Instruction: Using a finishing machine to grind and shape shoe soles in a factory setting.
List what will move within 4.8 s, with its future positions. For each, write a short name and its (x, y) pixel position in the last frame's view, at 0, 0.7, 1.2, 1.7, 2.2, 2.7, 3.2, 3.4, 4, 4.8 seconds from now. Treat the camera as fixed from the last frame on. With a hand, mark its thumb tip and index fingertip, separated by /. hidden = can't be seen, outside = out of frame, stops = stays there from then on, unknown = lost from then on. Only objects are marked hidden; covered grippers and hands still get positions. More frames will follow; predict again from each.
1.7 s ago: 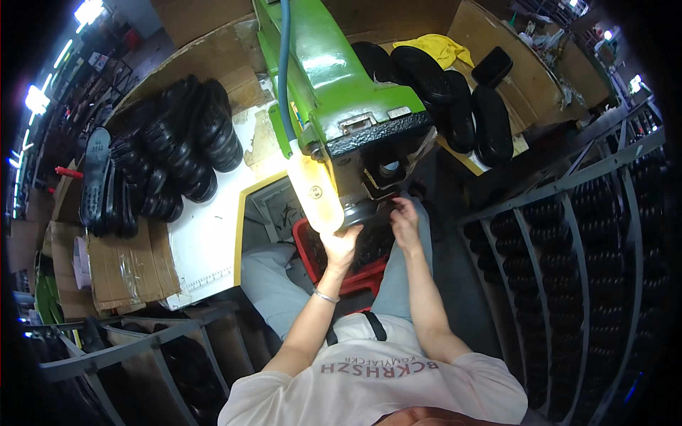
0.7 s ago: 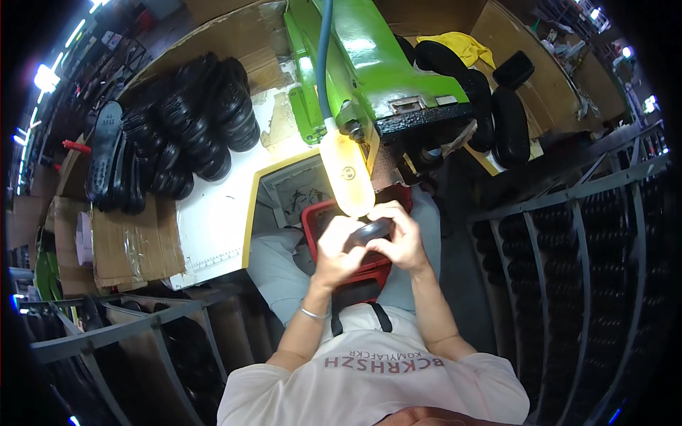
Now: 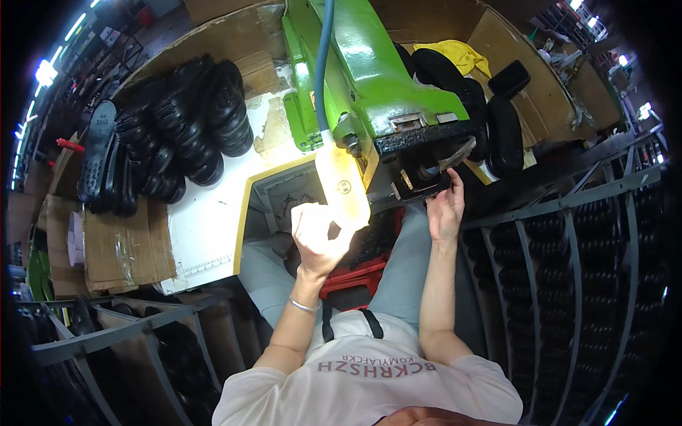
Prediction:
black rubber shoe sole: (386, 201) (323, 223) (397, 202) (359, 212) (522, 130) (506, 134) stops
black rubber shoe sole: (181, 89) (181, 89) (181, 89) (181, 89) (181, 89) (181, 89) (181, 89) (179, 95) (204, 126) (341, 237)
left hand: (360, 224)/(338, 209) (293, 245)/(270, 238) (363, 219)/(343, 215) (308, 231)/(289, 225) (277, 210)/(274, 203) (235, 146)/(223, 134) (233, 115)/(226, 113) (235, 113)/(231, 110) (209, 166)/(195, 164) (305, 268)/(286, 246)
right hand: (444, 191)/(449, 169) (371, 220)/(389, 188) (444, 195)/(459, 171) (395, 220)/(413, 192) (522, 179)/(544, 182) (471, 149)/(477, 140) (445, 193)/(447, 188) (434, 197)/(435, 193) (419, 213)/(420, 209) (412, 224)/(413, 194)

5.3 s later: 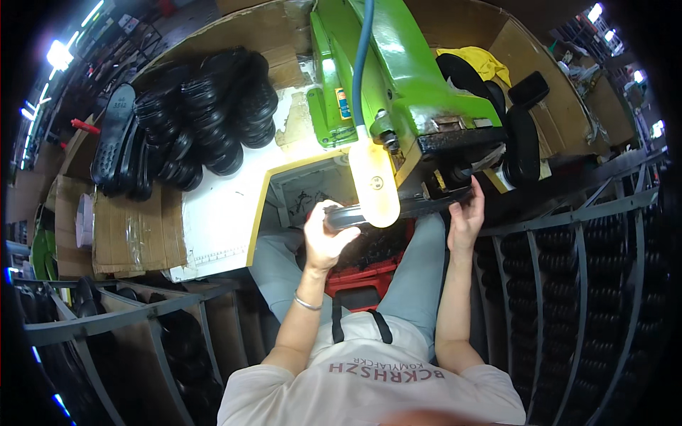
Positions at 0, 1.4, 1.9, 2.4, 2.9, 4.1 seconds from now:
black rubber shoe sole: (400, 208) (391, 213) (423, 201) (418, 201) (380, 212) (356, 228)
left hand: (357, 230)/(340, 208) (381, 220)/(370, 207) (392, 219)/(373, 195) (394, 213)/(363, 193) (315, 225)/(304, 218) (386, 229)/(375, 213)
right hand: (449, 201)/(470, 177) (407, 216)/(413, 204) (455, 197)/(472, 180) (453, 194)/(472, 180) (426, 209)/(457, 183) (395, 219)/(414, 188)

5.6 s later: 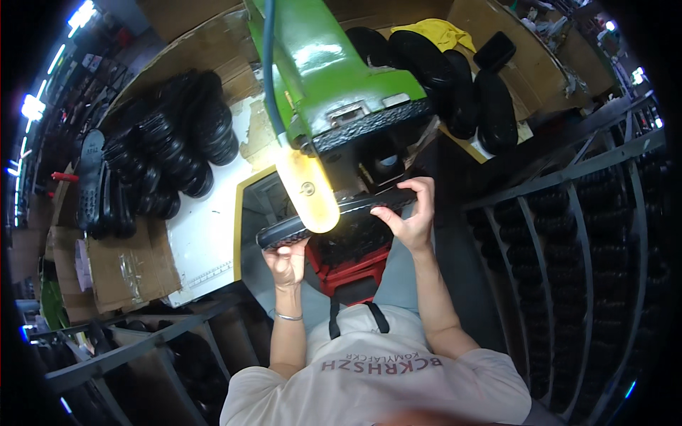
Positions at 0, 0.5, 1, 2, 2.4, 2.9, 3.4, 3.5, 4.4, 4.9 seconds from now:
black rubber shoe sole: (339, 215) (381, 201) (376, 201) (358, 226) (365, 239) (361, 215) (342, 217) (341, 215) (361, 214) (433, 216)
left hand: (287, 248)/(279, 229) (374, 213)/(351, 193) (328, 225)/(313, 208) (358, 251)/(342, 230) (358, 243)/(355, 226) (336, 241)/(322, 223) (317, 244)/(303, 228) (315, 242)/(301, 228) (363, 227)/(342, 209) (304, 215)/(295, 208)
right hand: (377, 208)/(403, 186) (415, 197)/(423, 183) (416, 194)/(447, 178) (388, 209)/(388, 206) (395, 245)/(388, 222) (430, 192)/(418, 176) (397, 198)/(403, 172) (393, 200)/(403, 172) (364, 223)/(379, 196) (472, 273)/(474, 266)

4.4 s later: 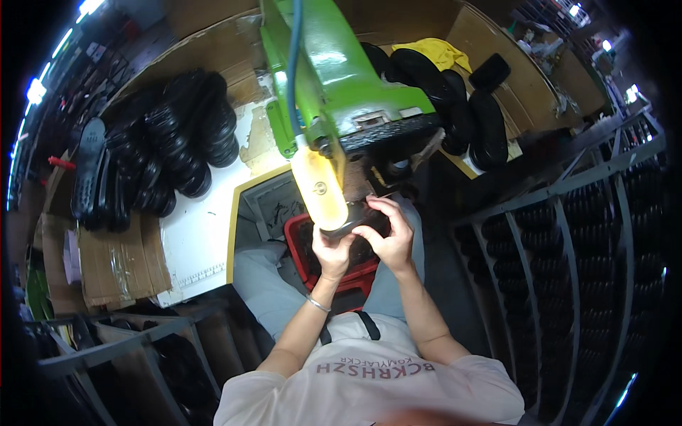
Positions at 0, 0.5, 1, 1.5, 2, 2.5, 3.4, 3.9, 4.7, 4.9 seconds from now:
black rubber shoe sole: (357, 218) (427, 218) (503, 128) (491, 124) stops
black rubber shoe sole: (215, 108) (215, 108) (225, 101) (201, 128) (336, 232) (359, 203) (348, 204) (372, 204) (378, 200) (379, 203)
left hand: (356, 233)/(336, 215) (299, 220)/(290, 212) (222, 127)/(213, 116) (201, 167)/(192, 163) (290, 277)/(282, 249) (319, 237)/(297, 214) (347, 220)/(335, 205) (351, 221)/(333, 203) (352, 215)/(336, 206) (340, 222)/(324, 209)
right hand: (358, 228)/(374, 202) (462, 275)/(464, 268) (513, 160)/(511, 153) (488, 176)/(485, 165) (382, 211)/(401, 177) (399, 193)/(436, 158) (349, 214)/(366, 188) (403, 203)/(413, 189) (414, 195)/(437, 181) (417, 193)/(448, 175)

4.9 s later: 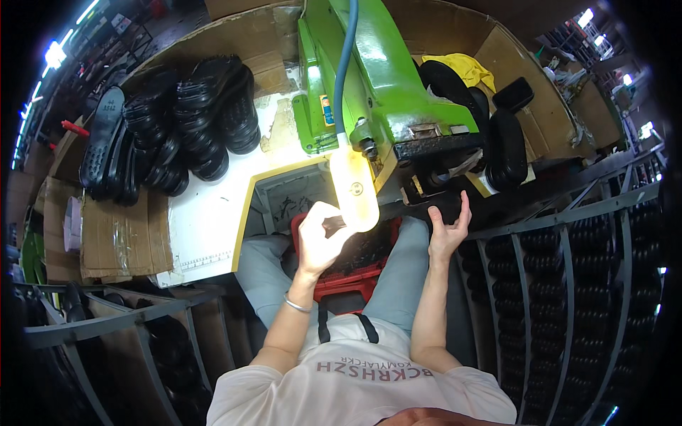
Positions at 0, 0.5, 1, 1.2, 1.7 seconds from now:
black rubber shoe sole: (394, 213) (338, 228) (362, 226) (367, 232) (376, 212)
left hand: (355, 227)/(341, 213) (282, 249)/(270, 244) (324, 229)/(323, 231) (317, 214)/(321, 222) (357, 231)/(343, 221)
right hand: (431, 206)/(463, 192) (381, 224)/(408, 195) (386, 231)/(412, 207) (390, 239)/(415, 216) (412, 214)/(436, 192)

